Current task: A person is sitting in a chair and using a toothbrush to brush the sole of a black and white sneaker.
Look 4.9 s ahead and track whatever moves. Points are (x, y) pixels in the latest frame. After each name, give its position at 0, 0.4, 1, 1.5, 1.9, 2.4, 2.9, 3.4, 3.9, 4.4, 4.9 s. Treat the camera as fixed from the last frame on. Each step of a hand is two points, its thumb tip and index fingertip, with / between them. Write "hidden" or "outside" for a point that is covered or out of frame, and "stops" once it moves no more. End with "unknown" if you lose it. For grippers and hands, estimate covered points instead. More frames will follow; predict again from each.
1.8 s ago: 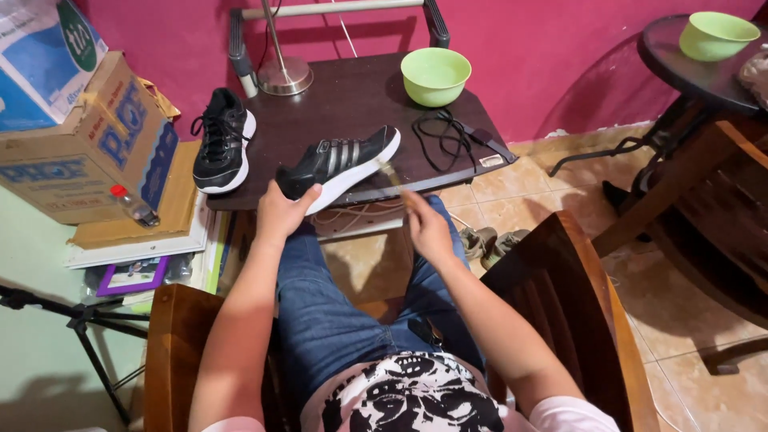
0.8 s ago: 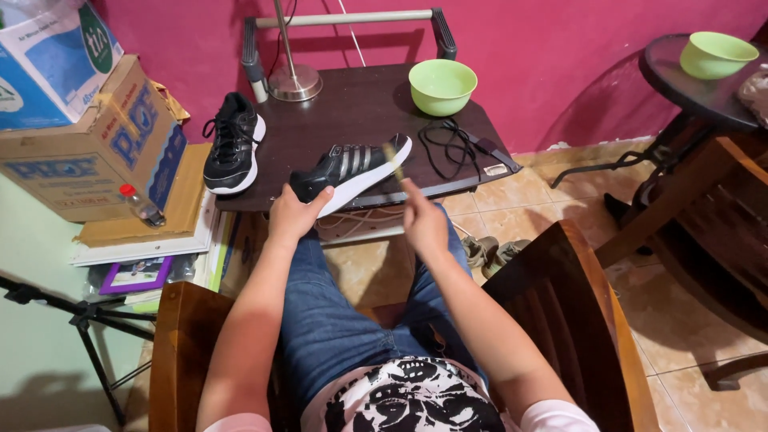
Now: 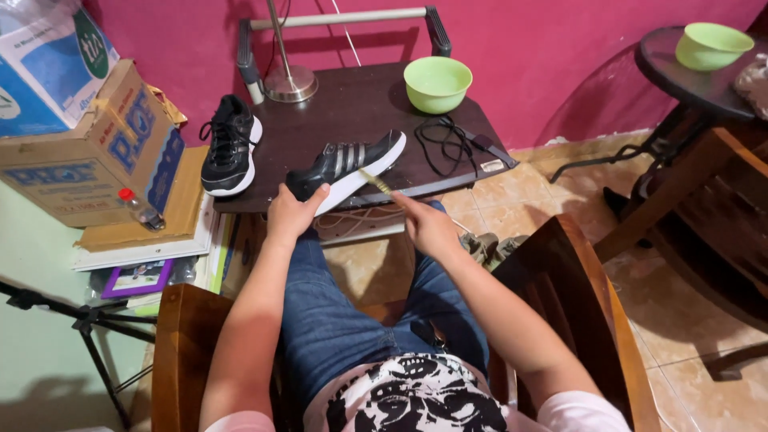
yellow toothbrush: (382, 186) (412, 170) (406, 156) (366, 195) (354, 212) (373, 210) (364, 213) (405, 172) (387, 188) (371, 209) (377, 201)
left hand: (327, 184)/(290, 189) (323, 188)/(289, 193) (323, 187)/(292, 191) (331, 180)/(292, 184) (331, 173)/(293, 183) (329, 172)/(292, 182) (331, 174)/(292, 182) (335, 175)/(295, 181) (330, 176)/(305, 180) (339, 175)/(308, 171) (342, 172)/(311, 167)
right hand: (404, 216)/(391, 197) (434, 196)/(423, 177) (425, 189)/(415, 163) (391, 228)/(377, 204) (379, 238)/(366, 219) (390, 238)/(380, 215) (381, 239)/(366, 217) (414, 204)/(410, 181) (404, 223)/(395, 201) (400, 235)/(382, 214) (399, 231)/(388, 210)

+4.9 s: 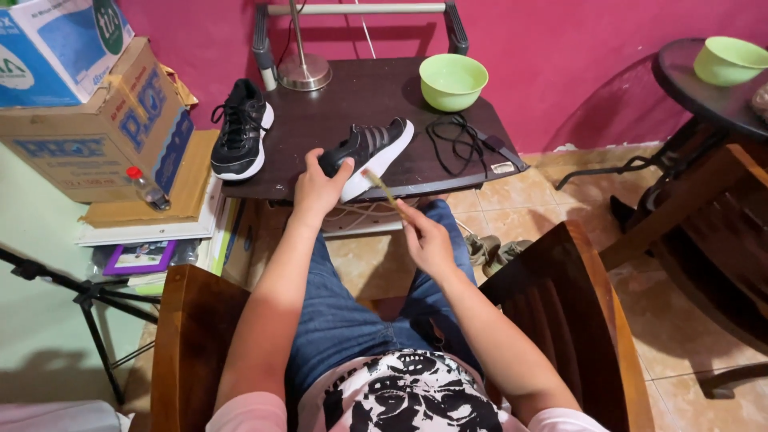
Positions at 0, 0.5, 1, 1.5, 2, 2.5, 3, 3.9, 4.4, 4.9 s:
black and white sneaker without laces: (367, 154) (366, 154) (368, 156) (374, 158) (373, 160) (370, 157) (365, 165) (359, 162) stops
yellow toothbrush: (385, 192) (383, 200) (384, 187) (381, 194) (397, 182) (400, 176) (389, 180) (365, 170) (361, 184) (362, 182)
left hand: (352, 161)/(322, 154) (349, 161)/(320, 156) (352, 165)/(324, 155) (359, 167)/(328, 153) (360, 168)/(329, 154) (356, 164)/(327, 154) (329, 147)/(312, 159) (311, 150)/(310, 170) (305, 155)/(313, 176) (302, 158)/(318, 181)
right hand: (405, 224)/(396, 202) (403, 227)/(392, 207) (416, 216)/(401, 197) (422, 214)/(404, 199) (429, 208)/(415, 190) (428, 206)/(414, 187) (410, 214)/(401, 193) (381, 203)/(374, 183) (378, 213)/(369, 192) (378, 210)/(369, 190)

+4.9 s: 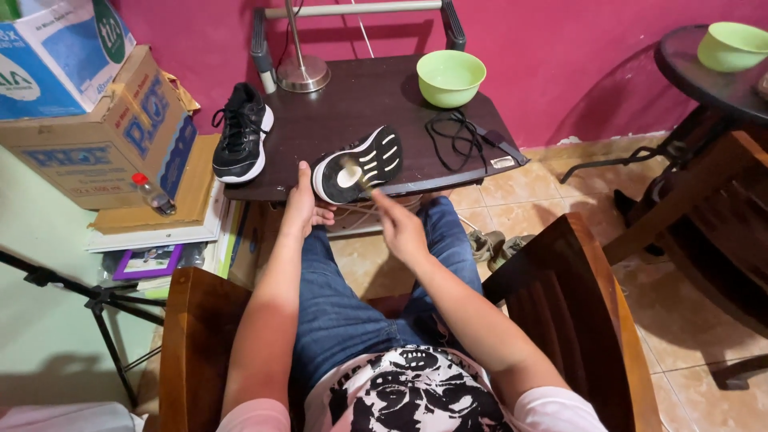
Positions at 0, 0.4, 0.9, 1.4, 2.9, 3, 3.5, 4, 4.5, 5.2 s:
yellow toothbrush: (364, 184) (380, 172) (362, 191) (369, 179) (380, 167) (362, 178) (377, 186) (387, 195) (368, 197) (381, 195)
left hand: (303, 162)/(320, 184) (316, 168)/(303, 183) (349, 195)/(306, 168) (361, 190)/(314, 163) (360, 184)/(316, 165) (361, 184)/(317, 163) (355, 186)/(313, 169) (356, 186)/(313, 170) (354, 188)/(313, 174) (350, 187)/(310, 179)
right hand: (380, 211)/(371, 191) (391, 199)/(389, 189) (381, 194)/(379, 193) (385, 190)/(381, 191) (388, 186)/(385, 190) (371, 196)/(369, 197) (386, 203)/(385, 202) (401, 212)/(397, 208) (379, 212)/(378, 209) (391, 212)/(389, 211)

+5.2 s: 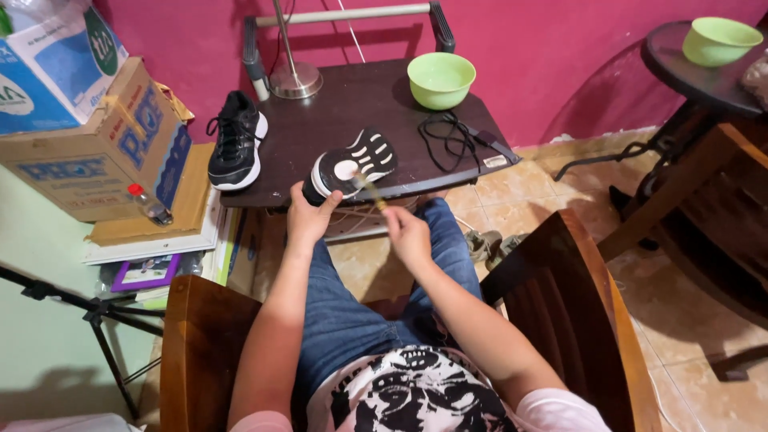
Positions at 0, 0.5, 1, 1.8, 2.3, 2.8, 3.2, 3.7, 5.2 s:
black and white sneaker without laces: (350, 166) (350, 168) (348, 168) (348, 166) (347, 165) (367, 167) (373, 187) (378, 189) (355, 169)
yellow toothbrush: (374, 196) (364, 208) (398, 180) (387, 171) (376, 179) (427, 169) (432, 182) (434, 184) (375, 185)
left hand: (343, 189)/(304, 182) (341, 189)/(306, 185) (335, 192)/(303, 184) (333, 191)/(304, 181) (337, 187)/(306, 178) (364, 228)/(342, 169) (335, 214)/(359, 220) (346, 227)/(366, 234) (325, 241)/(289, 192)
right hand: (384, 212)/(382, 211) (376, 224)/(374, 221) (406, 196)/(406, 199) (398, 187)/(398, 188) (385, 196)/(384, 198) (429, 187)/(419, 197) (435, 197)/(424, 207) (439, 201)/(429, 211) (399, 204)/(399, 197)

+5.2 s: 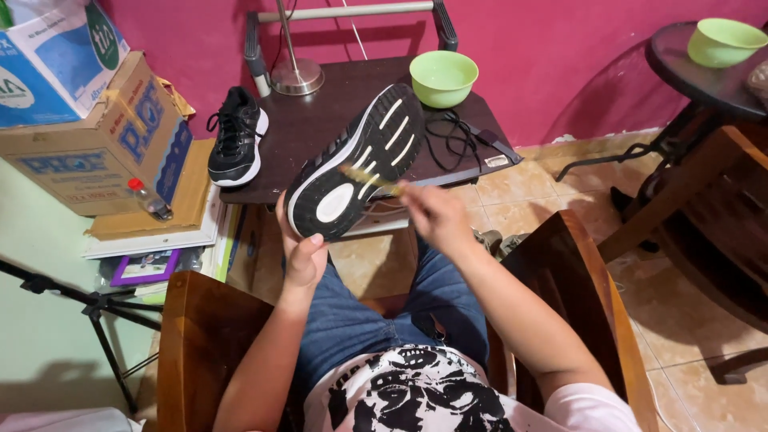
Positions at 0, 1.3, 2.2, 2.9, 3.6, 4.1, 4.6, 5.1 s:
black and white sneaker without laces: (355, 164) (336, 167) (333, 172) (338, 177) (348, 185) (354, 189) (357, 190) (350, 186)
yellow toothbrush: (374, 181) (395, 185) (403, 183) (439, 157) (408, 183) (441, 145) (414, 191) (442, 194)
left hand: (324, 236)/(289, 187) (298, 248)/(283, 204) (293, 255)/(271, 203) (295, 260)/(267, 201) (299, 266)/(273, 205) (303, 273)/(274, 202) (302, 269)/(280, 202) (300, 268)/(279, 207)
right hand: (398, 201)/(398, 194) (409, 209)/(407, 197) (428, 213)/(425, 200) (460, 188)/(458, 177) (437, 207)/(431, 193) (465, 182)/(461, 165) (442, 221)/(437, 207) (470, 224)/(463, 211)

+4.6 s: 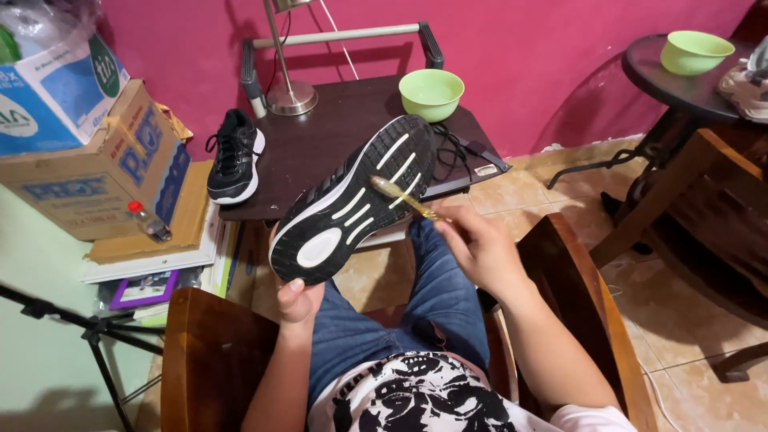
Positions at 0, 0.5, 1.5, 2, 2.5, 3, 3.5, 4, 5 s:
black and white sneaker without laces: (353, 200) (346, 196) (350, 204) (393, 196) (379, 260) (352, 255) (349, 241) stops
yellow toothbrush: (407, 199) (433, 201) (446, 177) (501, 150) (412, 181) (376, 202) (350, 227) (359, 212) (338, 247)
left hand: (302, 278)/(280, 215) (301, 277)/(279, 219) (302, 293)/(290, 231) (363, 293)/(322, 216) (387, 301)/(361, 221) (379, 282)/(341, 234) (383, 273)/(334, 217) (381, 275)/(321, 202) (378, 283)/(341, 222)
right hand: (435, 226)/(429, 213) (461, 228)/(454, 217) (452, 189)/(449, 177) (458, 168)/(466, 169) (388, 242)/(410, 214) (391, 229)/(389, 229) (397, 253)/(366, 236) (397, 244)/(368, 221) (400, 268)/(366, 254)

